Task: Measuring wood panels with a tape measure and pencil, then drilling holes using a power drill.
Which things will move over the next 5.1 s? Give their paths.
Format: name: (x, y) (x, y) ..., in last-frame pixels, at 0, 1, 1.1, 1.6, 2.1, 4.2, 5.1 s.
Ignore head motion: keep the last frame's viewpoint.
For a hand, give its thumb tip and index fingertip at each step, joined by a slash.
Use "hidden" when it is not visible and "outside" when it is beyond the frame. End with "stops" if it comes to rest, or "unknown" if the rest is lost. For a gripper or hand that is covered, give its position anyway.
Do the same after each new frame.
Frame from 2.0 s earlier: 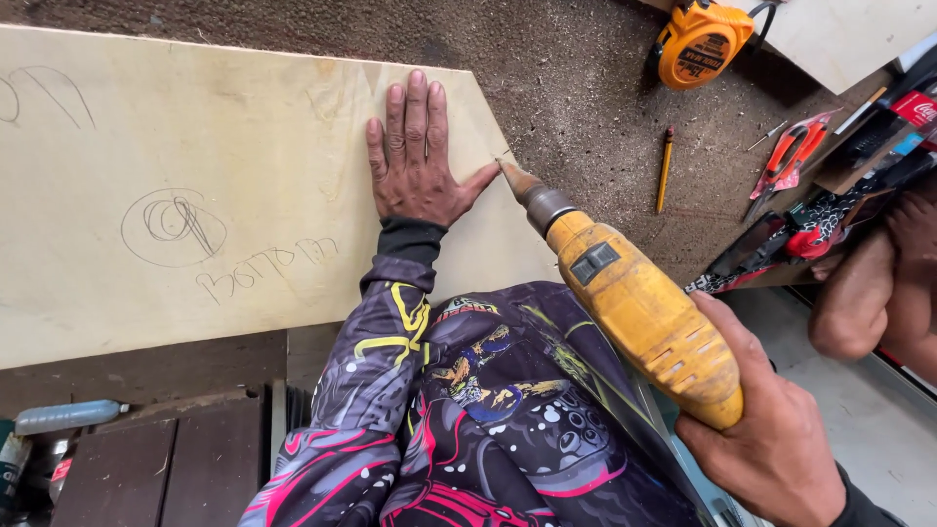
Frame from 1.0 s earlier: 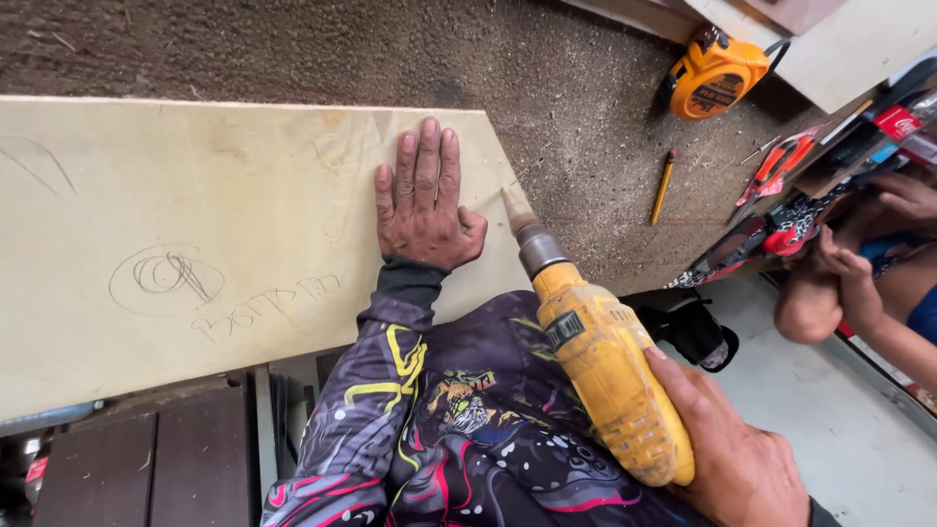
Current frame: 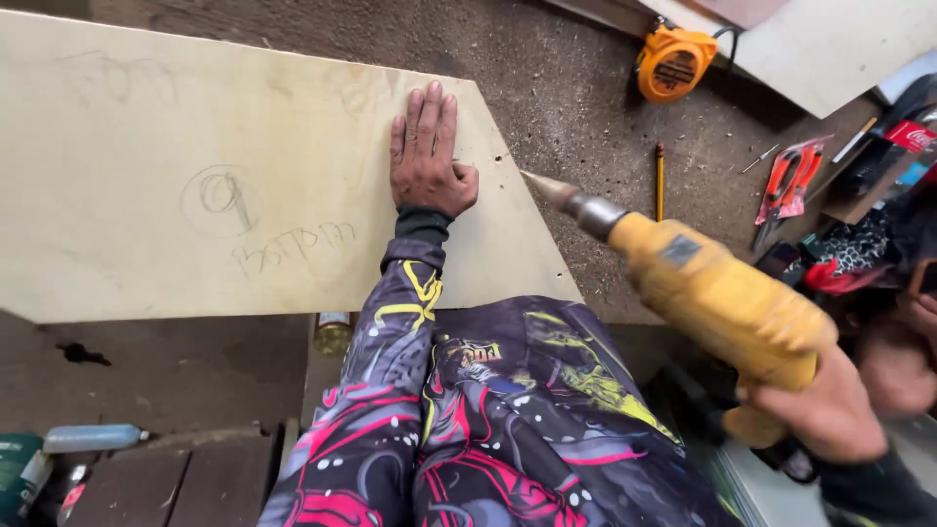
yellow power drill: (710, 293) (641, 202) (642, 201) (675, 219) stops
pale plywood panel with circled 9: (249, 183) (266, 242) (260, 252) (262, 259) outside outside outside
left hand: (458, 169)/(449, 99) (259, 267)/(259, 283) (252, 279)/(255, 290) (324, 260)/(323, 226) outside outside outside
right hand: (746, 392)/(744, 290) (632, 262)/(641, 238) (635, 262)/(645, 238) (485, 386)/(466, 335) (330, 414)/(275, 387) (73, 217)/(47, 175) unknown

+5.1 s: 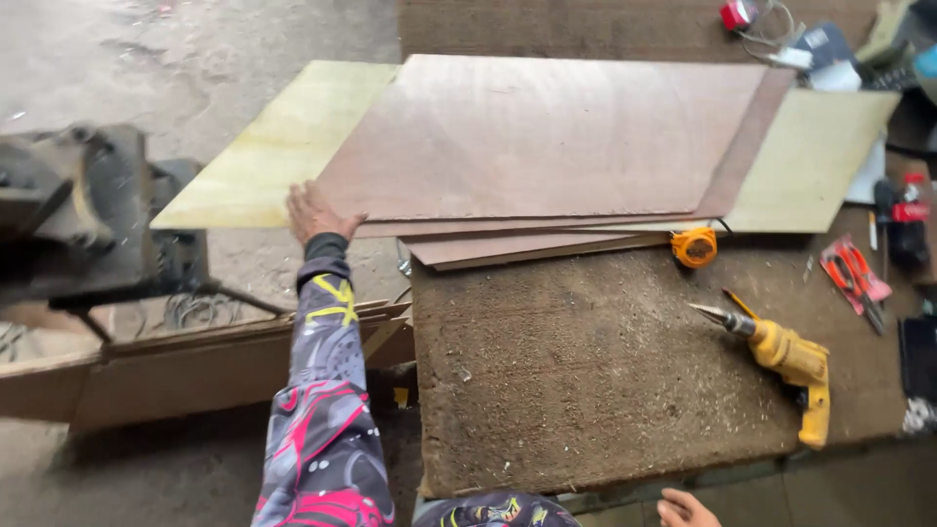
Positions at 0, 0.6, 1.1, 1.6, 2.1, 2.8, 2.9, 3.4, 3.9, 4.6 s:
yellow power drill: (786, 353) (786, 353) (786, 353) (786, 353) (786, 353) (783, 355) (801, 348) (891, 355) outside outside
plywood panel with pink back and brown streak: (542, 139) (516, 174) (665, 381) (457, 427) (435, 406) (514, 379) (515, 377) (536, 367) (507, 367) (526, 364)
yellow pencil: (739, 303) (739, 303) (739, 303) (739, 303) (739, 303) (739, 303) (739, 303) (739, 303) (739, 303) (767, 266)
left hand: (368, 217)/(303, 184) (328, 232)/(322, 235) unknown

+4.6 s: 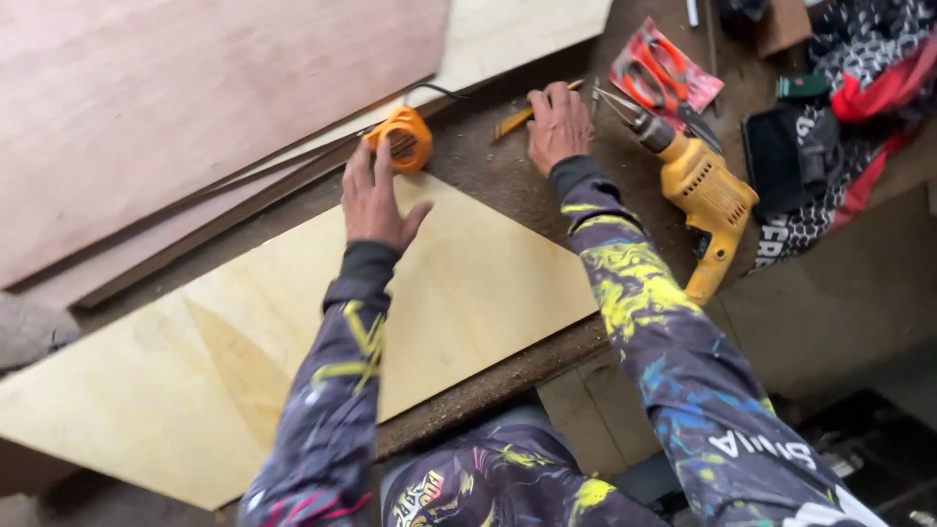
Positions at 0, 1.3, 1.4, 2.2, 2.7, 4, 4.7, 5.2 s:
plywood panel with pink back and brown streak: (293, 337) (293, 337) (293, 337) (293, 337) (293, 337) (293, 337) (367, 314) (379, 302)
orange tape measure: (401, 142) (494, 281) (497, 285) (519, 275) (518, 276) (479, 316) (353, 268) (364, 205)
yellow pencil: (524, 114) (677, 294) (668, 287) (702, 321) (650, 285) (645, 295) (663, 283) (582, 268)
left hand: (426, 206)/(384, 140) (532, 277)/(531, 270) (551, 262)/(524, 265) (552, 246)/(529, 248) (556, 252)/(528, 247) (524, 315)/(493, 305) (369, 218)/(361, 235) (406, 193)/(390, 198)
right hand: (530, 125)/(532, 97) (632, 295)/(633, 298) (629, 289)/(632, 293) (696, 295)/(648, 282) (605, 263)/(608, 269) (603, 273)/(605, 275) (613, 260)/(616, 266) (559, 234)/(556, 219)

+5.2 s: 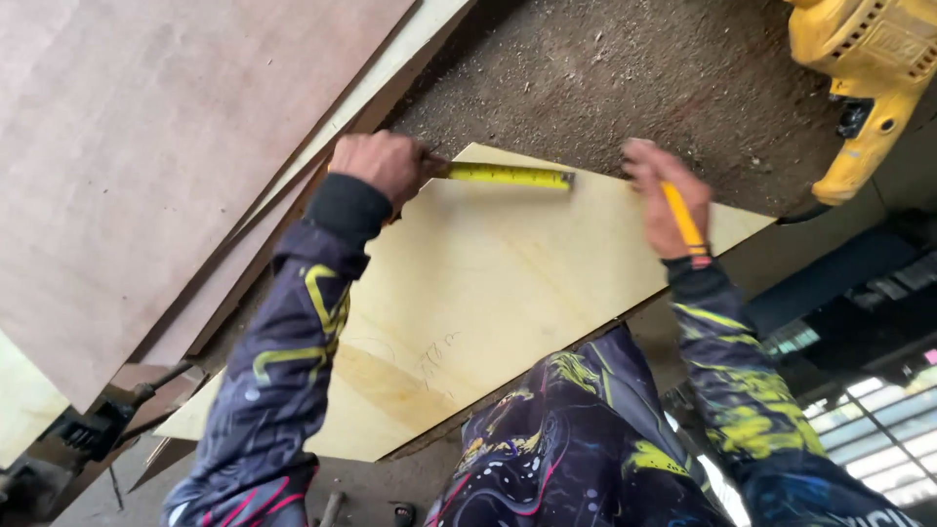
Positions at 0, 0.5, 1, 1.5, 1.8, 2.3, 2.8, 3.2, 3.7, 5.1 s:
orange tape measure: (392, 198) (359, 151) (341, 155) (407, 199) (410, 196) (416, 196) (413, 191) (415, 186) (417, 187) (537, 336)
yellow pencil: (682, 217) (590, 191) (627, 192) (640, 196) (642, 196) (644, 198) (622, 176) (626, 173) (624, 173) (596, 87)
left hand: (435, 166)/(418, 176) (434, 145)/(428, 158) (454, 143)/(408, 161) (462, 140)/(425, 151) (470, 141)/(418, 153) (473, 141)/(425, 149) (470, 138)/(423, 143) (473, 139)/(422, 142) (475, 140)/(425, 141) (504, 281)/(507, 301)
right hand: (641, 165)/(633, 144) (548, 165)/(553, 160) (593, 162)/(597, 161) (600, 167)/(605, 163) (602, 171)/(608, 170) (603, 173)/(609, 172) (556, 162)/(564, 166) (562, 157)/(570, 168) (561, 155)/(571, 165) (545, 151)/(544, 141)

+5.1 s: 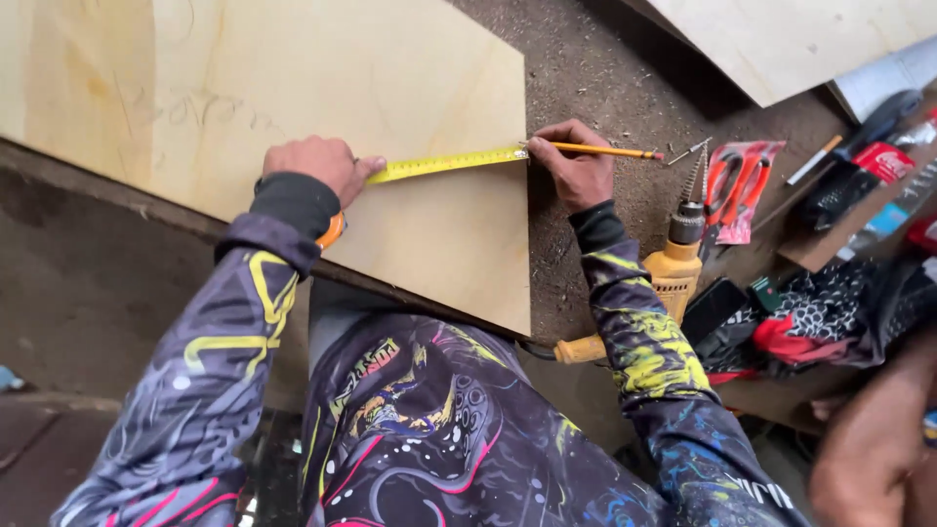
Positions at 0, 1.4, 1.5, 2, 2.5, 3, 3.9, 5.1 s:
orange tape measure: (331, 227) (325, 220) (325, 219) (329, 221) (327, 223) (391, 351) (384, 331) (381, 333)
yellow pencil: (597, 149) (586, 141) (587, 140) (594, 139) (596, 206) (590, 222) (592, 256) (592, 261)
left hand: (380, 156)/(345, 176) (384, 160)/(332, 185) (384, 161)/(331, 185) (391, 160)/(335, 185) (358, 146)/(332, 184) (441, 293)/(427, 302) (427, 280)/(407, 293) (427, 277)/(407, 293)
right hand: (527, 135)/(534, 129) (518, 146)/(527, 145) (518, 146)/(527, 143) (523, 142)/(532, 139) (575, 156)/(557, 144) (575, 246)/(571, 220) (541, 259)/(544, 252) (542, 262)/(547, 259)

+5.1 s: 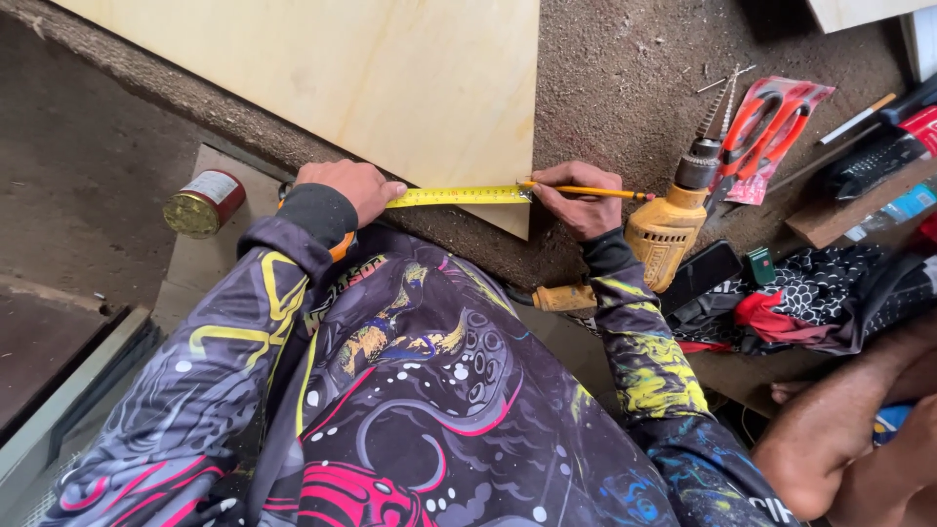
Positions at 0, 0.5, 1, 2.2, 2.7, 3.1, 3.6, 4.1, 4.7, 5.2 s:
yellow power drill: (665, 234) (665, 234) (651, 239) (588, 343) (547, 337) (549, 328) (558, 309) (545, 294) (677, 292) (652, 164)
plywood panel with pink back and brown streak: (344, 73) (344, 73) (344, 73) (344, 73) (344, 73) (344, 73) (344, 73) (344, 73) (344, 73) outside
orange tape measure: (340, 242) (337, 104) outside stops
yellow pencil: (589, 190) (574, 100) stops
left hand: (399, 181)/(374, 199) outside (482, 159)/(507, 78) (527, 181)/(514, 93) (517, 184)/(510, 96) (483, 171)/(510, 91) (481, 163)/(505, 94) (481, 162)/(503, 92) outside (505, 19)/outside
right hand: (532, 184)/(538, 181) (592, 146)/(628, 112) (610, 281)/(622, 262) (595, 453)/(647, 366) (563, 461)/(591, 356) (534, 427)/(591, 328) (554, 416)/(597, 314) (545, 414)/(579, 295) (662, 435)/(764, 292) (698, 335)/(752, 138)

